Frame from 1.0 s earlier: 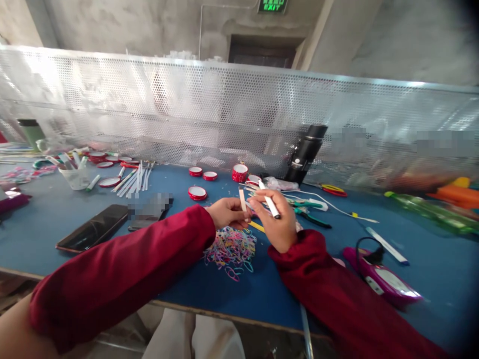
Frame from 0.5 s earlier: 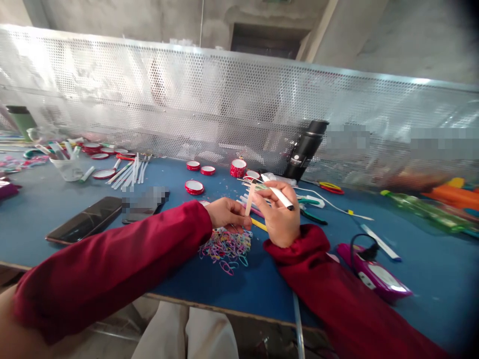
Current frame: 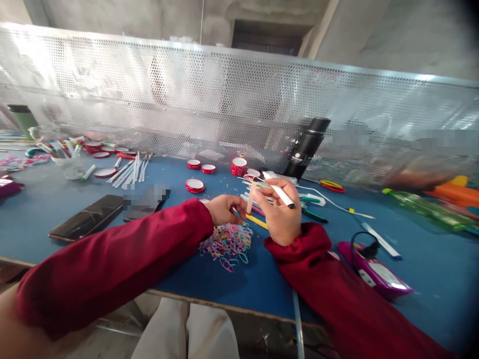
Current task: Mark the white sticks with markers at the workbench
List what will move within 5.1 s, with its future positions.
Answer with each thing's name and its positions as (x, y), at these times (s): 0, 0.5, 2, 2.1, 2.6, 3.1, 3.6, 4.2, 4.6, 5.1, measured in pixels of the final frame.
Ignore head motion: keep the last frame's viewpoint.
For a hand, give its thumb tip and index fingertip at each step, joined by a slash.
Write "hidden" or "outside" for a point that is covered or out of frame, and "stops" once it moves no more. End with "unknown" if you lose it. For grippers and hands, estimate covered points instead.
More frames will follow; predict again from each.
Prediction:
white marker with black tip and end: (280, 192) (280, 192) (281, 191) (280, 191) (280, 191) (277, 193) (279, 192) (278, 192) (277, 192) (270, 194)
left hand: (248, 226)/(246, 217) (251, 211)/(243, 212) (250, 210)/(235, 212) (248, 210)/(238, 211) (244, 201)/(238, 202) (246, 201)/(241, 202) (237, 210)/(239, 200) (246, 198)/(237, 205) (244, 212)/(249, 208) (254, 209)/(249, 218)
right hand: (256, 193)/(268, 183) (256, 193)/(269, 183) (256, 192)/(268, 183) (256, 192)/(267, 183) (255, 192)/(267, 183) (254, 194)/(264, 185) (254, 194)/(265, 184) (254, 194)/(265, 184) (254, 194)/(265, 184) (257, 193)/(258, 185)

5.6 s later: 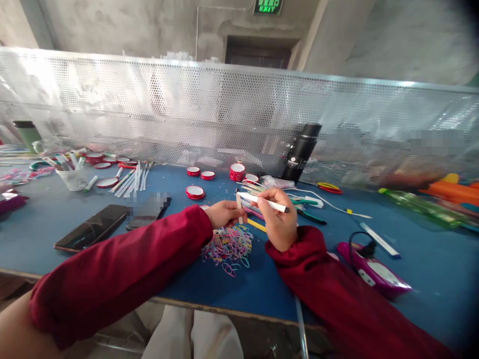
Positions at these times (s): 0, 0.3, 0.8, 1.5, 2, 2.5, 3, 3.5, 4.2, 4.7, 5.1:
flat pale wooden craft stick: (239, 207) (239, 208) (240, 208) (240, 208) (239, 208) (238, 208) (239, 206) (243, 210) (238, 192) (244, 185) (243, 187)
white marker with black tip and end: (265, 202) (265, 203) (266, 201) (266, 202) (267, 201) (267, 201) (266, 200) (279, 192) (257, 196) (264, 193) (262, 194)
left hand: (248, 211)/(245, 221) (248, 211)/(245, 221) (250, 211)/(245, 222) (248, 213)/(244, 223) (245, 213)/(244, 223) (245, 213)/(242, 223) (244, 213)/(242, 223) (249, 214)/(246, 224) (247, 194)/(250, 192) unknown
right hand: (260, 197)/(259, 198) (261, 197)/(260, 200) (261, 196)/(262, 199) (262, 197)/(263, 200) (262, 196)/(263, 199) (262, 196)/(263, 201) (262, 196)/(262, 200) (268, 191)/(265, 185) (244, 199)/(245, 204) (250, 196)/(250, 200) (248, 198)/(248, 203)

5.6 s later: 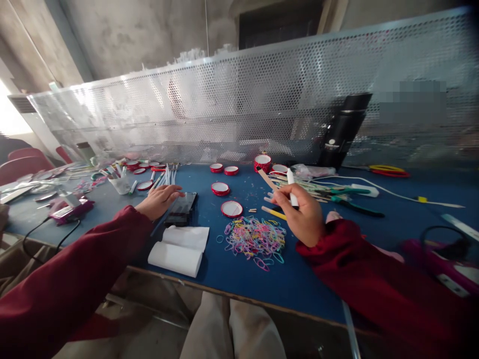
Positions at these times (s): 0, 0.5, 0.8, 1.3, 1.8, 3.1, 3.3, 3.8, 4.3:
flat pale wooden craft stick: (268, 182) (264, 185) (264, 188) (254, 190) (263, 199) stops
white marker with black tip and end: (292, 188) (287, 192) (287, 194) (307, 191) (297, 192) (295, 194) (295, 195) (294, 194) (299, 193)
left hand: (179, 193)/(184, 194) (204, 193)/(207, 190) (266, 196)/(267, 192) (266, 189)/(262, 196) (277, 207)/(268, 204) (275, 212)/(271, 209) (274, 212)/(271, 209) (272, 212)/(271, 209) (270, 206)/(270, 208)
right hand: (276, 193)/(277, 198) (272, 196)/(273, 203) (272, 198)/(273, 207) (304, 187)/(288, 182) (292, 190)/(288, 187) (291, 190)/(290, 194) stops

